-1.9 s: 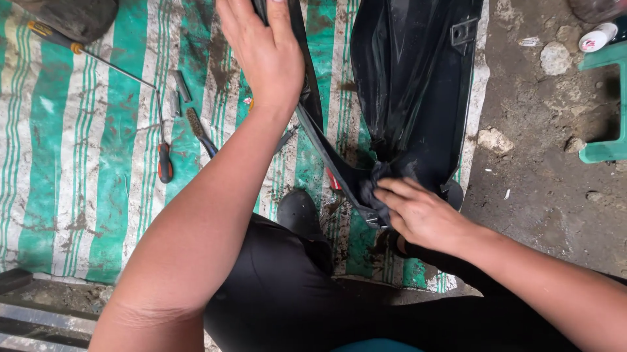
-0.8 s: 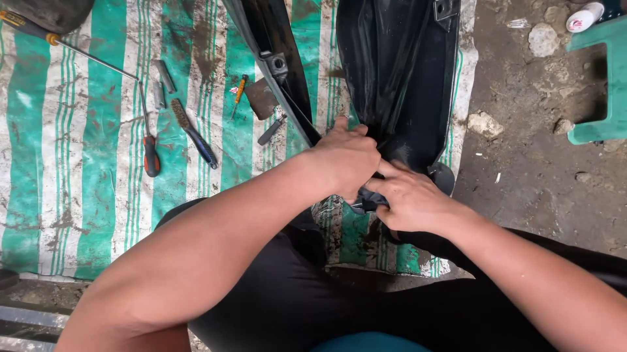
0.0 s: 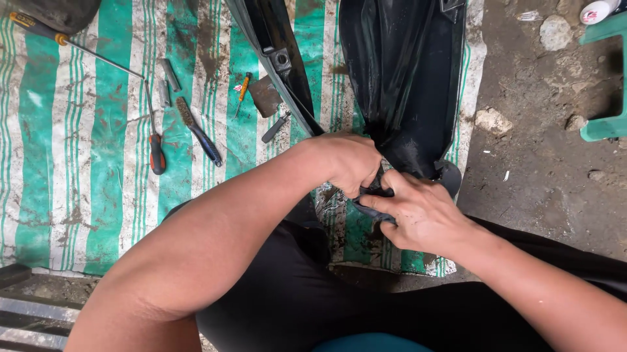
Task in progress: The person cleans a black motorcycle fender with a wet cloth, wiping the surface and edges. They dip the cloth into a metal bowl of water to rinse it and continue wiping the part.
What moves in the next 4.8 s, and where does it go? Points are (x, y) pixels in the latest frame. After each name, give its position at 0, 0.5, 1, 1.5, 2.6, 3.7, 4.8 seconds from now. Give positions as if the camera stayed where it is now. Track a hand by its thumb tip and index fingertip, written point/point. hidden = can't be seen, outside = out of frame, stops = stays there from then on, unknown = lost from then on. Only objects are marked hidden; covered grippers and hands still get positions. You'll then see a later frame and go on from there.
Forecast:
black motorcycle fender with decals: (377, 78) (377, 76) (376, 76) (377, 72) (377, 75) (384, 56) (367, 30)
dark cleaning cloth: (377, 200) (387, 200) (406, 184) (372, 119) (388, 156) (358, 113) (424, 88)
left hand: (353, 192)/(359, 189) (362, 193)/(368, 191) (356, 193)/(353, 183) (386, 180)/(380, 167) (429, 188)/(444, 196) (431, 224)/(438, 214) (477, 181)/(464, 137)
right hand: (391, 222)/(368, 204) (404, 218)/(380, 202) (424, 193)/(405, 179) (384, 135)/(365, 127) (406, 171)/(406, 168) (356, 120)/(361, 123) (426, 99)/(411, 87)

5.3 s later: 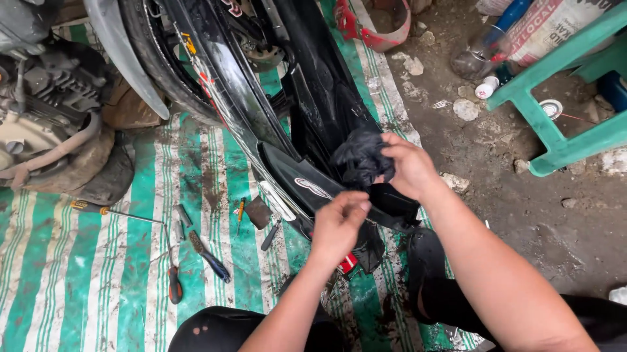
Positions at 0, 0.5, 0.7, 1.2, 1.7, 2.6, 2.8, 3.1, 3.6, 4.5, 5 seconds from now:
black motorcycle fender with decals: (289, 152) (324, 104) (333, 96) (349, 127) (359, 144) (352, 147) stops
dark cleaning cloth: (362, 158) (404, 148) (409, 144) (396, 151) (432, 136) (422, 152) (417, 147) (580, 154) outside (612, 246) (538, 238)
round translucent water container: hidden hidden hidden hidden hidden (592, 315) (592, 315) (592, 315) (592, 315) (580, 276) (543, 257)
left hand: (365, 207)/(367, 197) (349, 150)/(345, 117) (343, 141)/(343, 113) (371, 144)/(376, 118) (408, 147)/(392, 131) (281, 161)/(291, 170) (277, 159)/(280, 166) (403, 141)/(405, 139) (522, 212)/(520, 217) (527, 220)/(519, 222) (498, 228)/(494, 224)
right hand: (384, 152)/(375, 139) (414, 139)/(409, 133) (425, 135)/(422, 131) (388, 152)/(393, 153) (431, 138)/(442, 133) (443, 130)/(447, 124) (457, 126)/(456, 125) outside outside outside/(624, 308) (516, 274)/(514, 265)

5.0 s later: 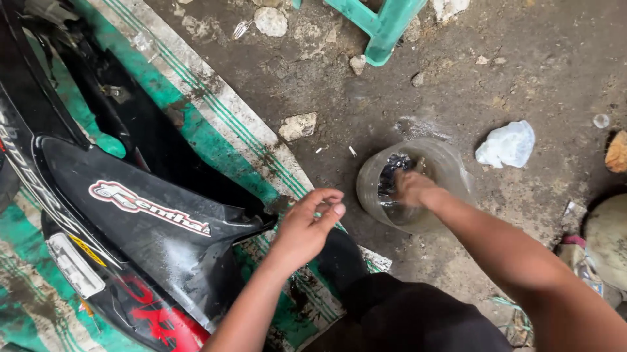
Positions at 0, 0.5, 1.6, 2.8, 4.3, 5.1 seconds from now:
dark cleaning cloth: (395, 173) (392, 193) (429, 169) (395, 183) (444, 200) (416, 186)
left hand: (339, 207)/(339, 196) (370, 208)/(368, 199) (423, 173)/(427, 160) (380, 182)/(387, 167) (466, 140)/(456, 175) (426, 155)/(414, 144)
right hand: (402, 199)/(400, 185) (384, 213)/(396, 203) (431, 180)/(425, 170) (392, 172)/(386, 176) (413, 206)/(416, 197) (416, 173)/(428, 156)

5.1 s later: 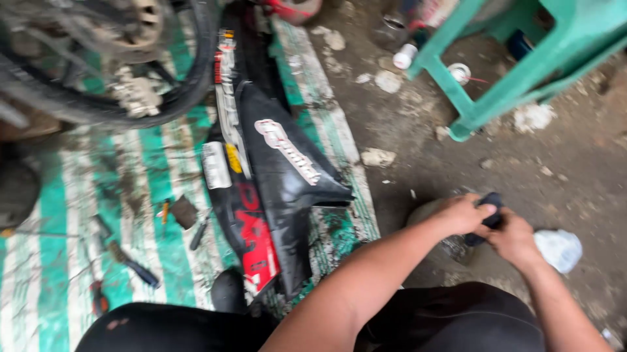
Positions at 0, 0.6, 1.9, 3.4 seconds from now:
black motorcycle fender with decals: (260, 147) (260, 147) (284, 139) (293, 128)
dark cleaning cloth: (485, 217) (325, 128) (224, 103) (242, 107)
left hand: (493, 207)/(481, 201) (287, 138)/(267, 130) (226, 171)/(240, 176) (244, 166)/(248, 153)
right hand: (473, 226)/(487, 218) (362, 130)/(372, 111) (205, 144)/(215, 120) (221, 137)/(236, 138)

